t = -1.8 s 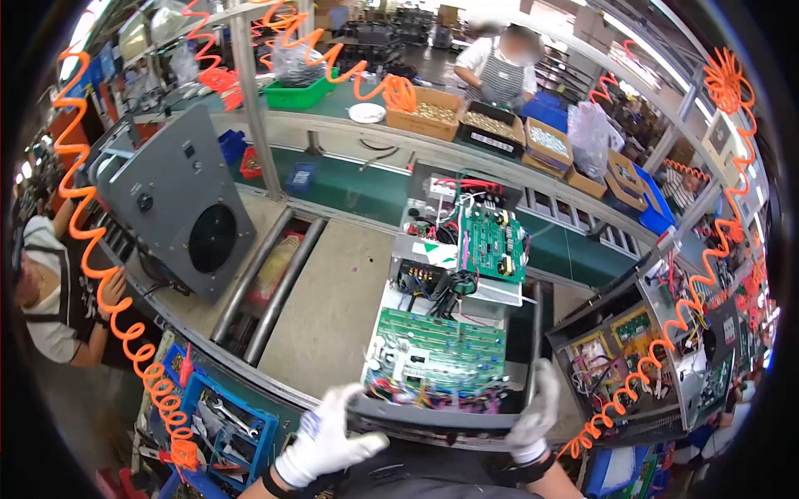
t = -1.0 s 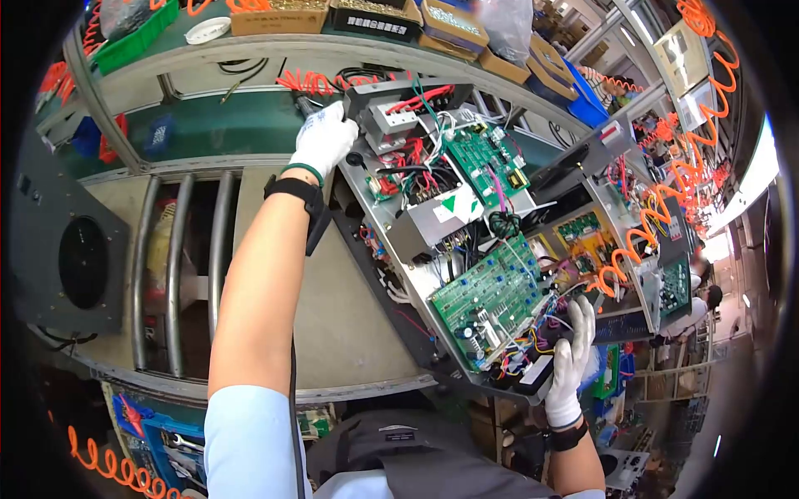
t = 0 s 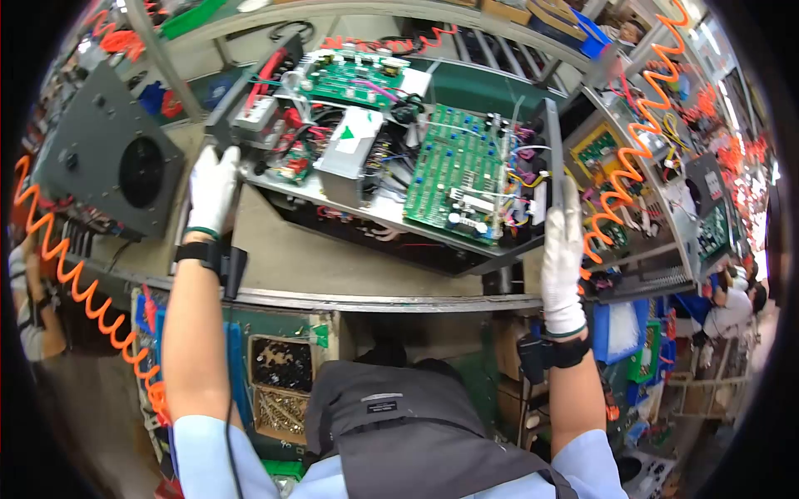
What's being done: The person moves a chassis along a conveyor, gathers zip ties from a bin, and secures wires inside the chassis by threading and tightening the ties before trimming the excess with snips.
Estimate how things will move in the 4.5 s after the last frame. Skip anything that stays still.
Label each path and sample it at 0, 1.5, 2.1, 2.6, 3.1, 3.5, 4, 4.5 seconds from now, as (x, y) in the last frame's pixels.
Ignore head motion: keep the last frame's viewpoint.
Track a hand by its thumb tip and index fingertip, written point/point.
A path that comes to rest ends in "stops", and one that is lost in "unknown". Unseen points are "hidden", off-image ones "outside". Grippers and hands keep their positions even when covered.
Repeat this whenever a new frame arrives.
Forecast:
open chassis with two green circuit boards: (387, 162) (363, 189) stops
blue bin of brass hardware: hidden hidden (184, 477) (184, 477) (184, 477) (178, 475) (195, 480) (198, 494)
left hand: (231, 151)/(230, 150) (340, 389)/(347, 375) (418, 480)/(404, 468) outside outside outside outside outside
right hand: (554, 212)/(567, 182) (486, 409)/(479, 392) (479, 425)/(471, 416) outside outside outside outside outside

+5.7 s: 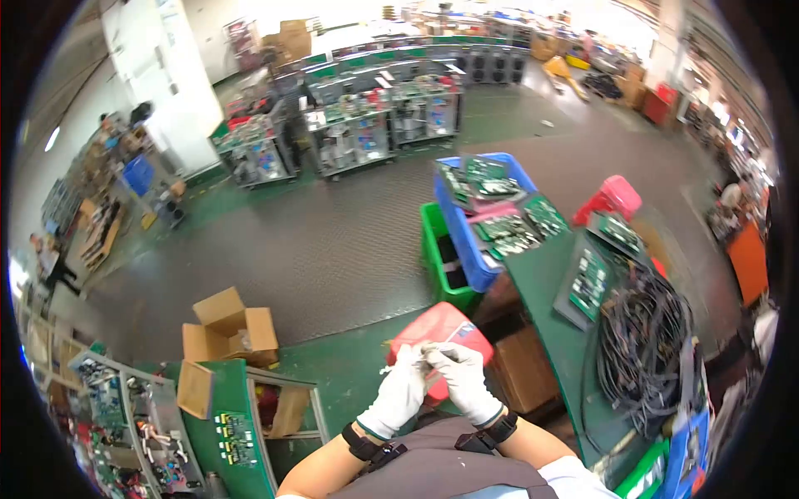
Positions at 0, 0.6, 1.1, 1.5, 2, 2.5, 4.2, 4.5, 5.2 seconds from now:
blue bin of brass hardware: (687, 459) (687, 459) (687, 459) (687, 459) (687, 459) (687, 459) hidden outside (660, 475)
bunch of white zip ties: (412, 363) (300, 213) (361, 117) hidden hidden hidden hidden (734, 311) (752, 319)
left hand: (407, 349)/(435, 343) (307, 208)/(322, 214) (365, 119)/(365, 127) (428, 111)/(428, 114) unknown
right hand: (430, 356)/(426, 351) (307, 233)/(308, 242) (389, 127)/(392, 132) (430, 88)/(436, 86) unknown

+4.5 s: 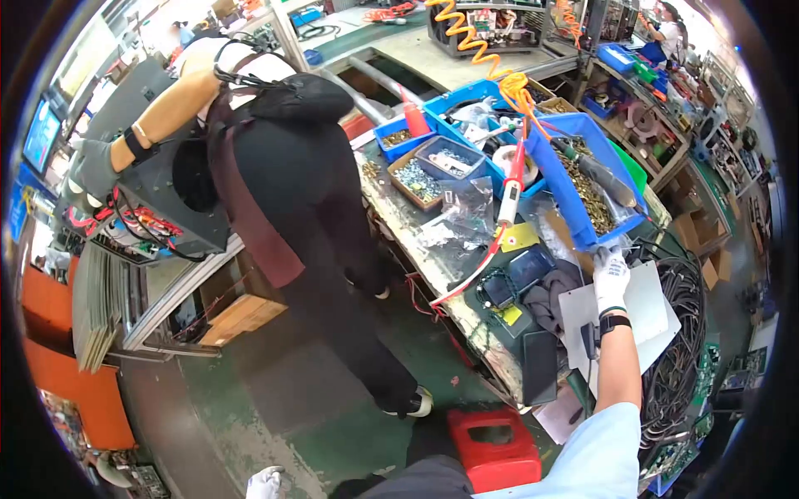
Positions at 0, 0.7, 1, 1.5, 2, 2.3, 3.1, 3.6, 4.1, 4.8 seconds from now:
bunch of white zip ties: (275, 472) (209, 438) (176, 415) (115, 369) (106, 298) (96, 265) (95, 252) (90, 250) (87, 266) (80, 265)
single white zip tie: hidden hidden (149, 366) (116, 342) (108, 310) (106, 283) (86, 247) (86, 246) (91, 250) (76, 261)
left hand: (277, 473)/(282, 471) (285, 440)/(294, 422) (157, 397)/(168, 370) (106, 364)/(109, 358) (105, 288)/(111, 285) (94, 259)/(100, 263) (93, 258)/(99, 254) (89, 254)/(93, 255) (88, 266)/(91, 261) (81, 261)/(85, 256)
right hand: (596, 255)/(598, 254) (637, 261)/(627, 240) (149, 378)/(154, 373) (115, 345)/(115, 345) (104, 300)/(109, 305) (102, 273)/(109, 278) (86, 249)/(87, 245) (86, 247)/(88, 242) (89, 249)/(94, 245) (77, 258)/(79, 253)

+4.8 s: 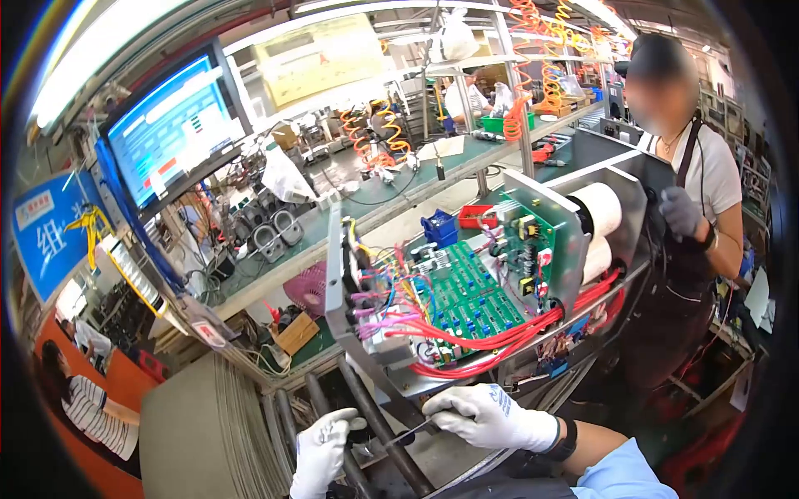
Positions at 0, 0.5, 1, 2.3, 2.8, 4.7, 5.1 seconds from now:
bunch of white zip ties: (342, 439) hidden hidden (376, 305) (328, 297) (356, 319) (391, 243)
single white zip tie: (409, 432) (461, 438) hidden hidden hidden hidden hidden
left hand: (350, 431)/(360, 419) (429, 459)/(432, 449) (328, 303)/(343, 293) (370, 317)/(357, 303) (331, 319)/(319, 301) (436, 338)/(432, 330) (379, 240)/(384, 237)
right hand: (432, 424)/(424, 412) (489, 427)/(473, 415) (490, 351)/(479, 342) (610, 144)/(599, 136) (639, 164)/(625, 154) (648, 153)/(642, 133) (468, 327)/(453, 314)

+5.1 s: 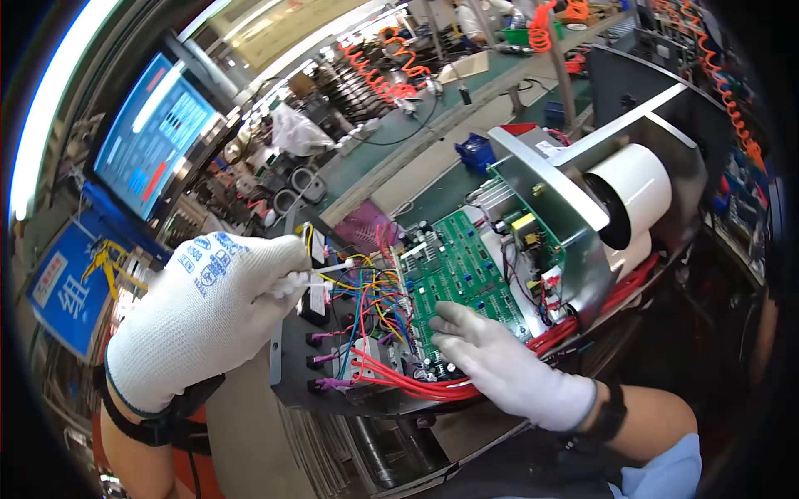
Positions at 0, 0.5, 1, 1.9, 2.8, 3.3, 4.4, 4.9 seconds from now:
bunch of white zip ties: (300, 281) (327, 298) (330, 327) (357, 342) (356, 290) (302, 335) (343, 328) (341, 327)
single white zip tie: hidden (391, 321) (404, 316) (395, 341) (375, 305) hidden hidden hidden
left hand: (280, 285)/(290, 275) (320, 295)/(328, 289) (323, 326)/(327, 318) (359, 346)/(342, 348) (350, 300)/(336, 305) (291, 331)/(298, 317) (333, 324)/(323, 320) (335, 323)/(326, 318)
right hand: (448, 342)/(441, 311) (415, 342)/(403, 342) (421, 334)/(412, 316) (415, 355)/(397, 326) (377, 317)/(370, 326) (406, 319)/(404, 321) (406, 327)/(398, 333) (415, 328)/(400, 330)

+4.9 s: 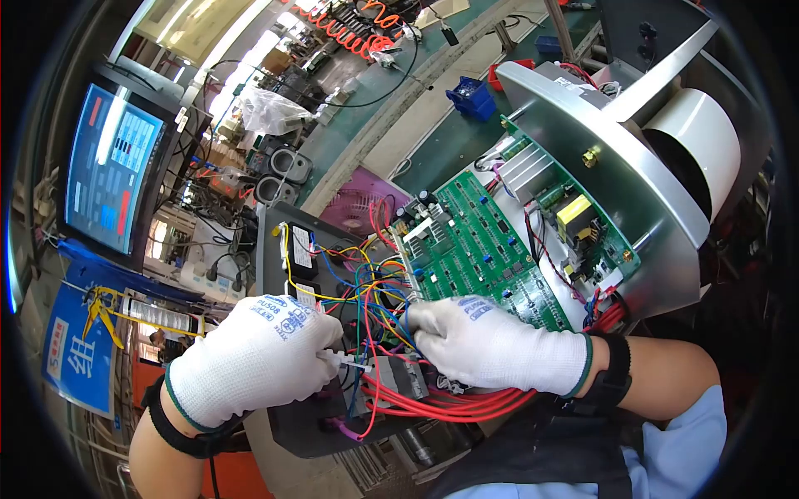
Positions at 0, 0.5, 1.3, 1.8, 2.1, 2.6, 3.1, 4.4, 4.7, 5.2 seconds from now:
bunch of white zip ties: (340, 359) (338, 358) (358, 366) (339, 347) (353, 343) (357, 351) (349, 324) (353, 340) (341, 324) (334, 327)
single white zip tie: hidden hidden hidden (376, 355) (384, 349) (386, 351) (370, 340) (376, 332) (365, 326) (383, 329)
left hand: (332, 358)/(320, 349) (333, 365)/(322, 352) (342, 370)/(326, 358) (362, 378)/(357, 373) (362, 368)/(343, 372) (367, 376)/(337, 376) (376, 354)/(363, 326) (355, 352)/(329, 345) (327, 333)/(308, 326) (322, 330)/(316, 315)
right hand: (431, 339)/(414, 339) (433, 353)/(415, 357) (399, 356)/(404, 343) (392, 342)/(397, 321) (400, 345)/(390, 340) (382, 362)/(379, 353) (382, 360)/(381, 355) (401, 380)/(420, 377) (401, 370)/(399, 356) (442, 346)/(427, 325)

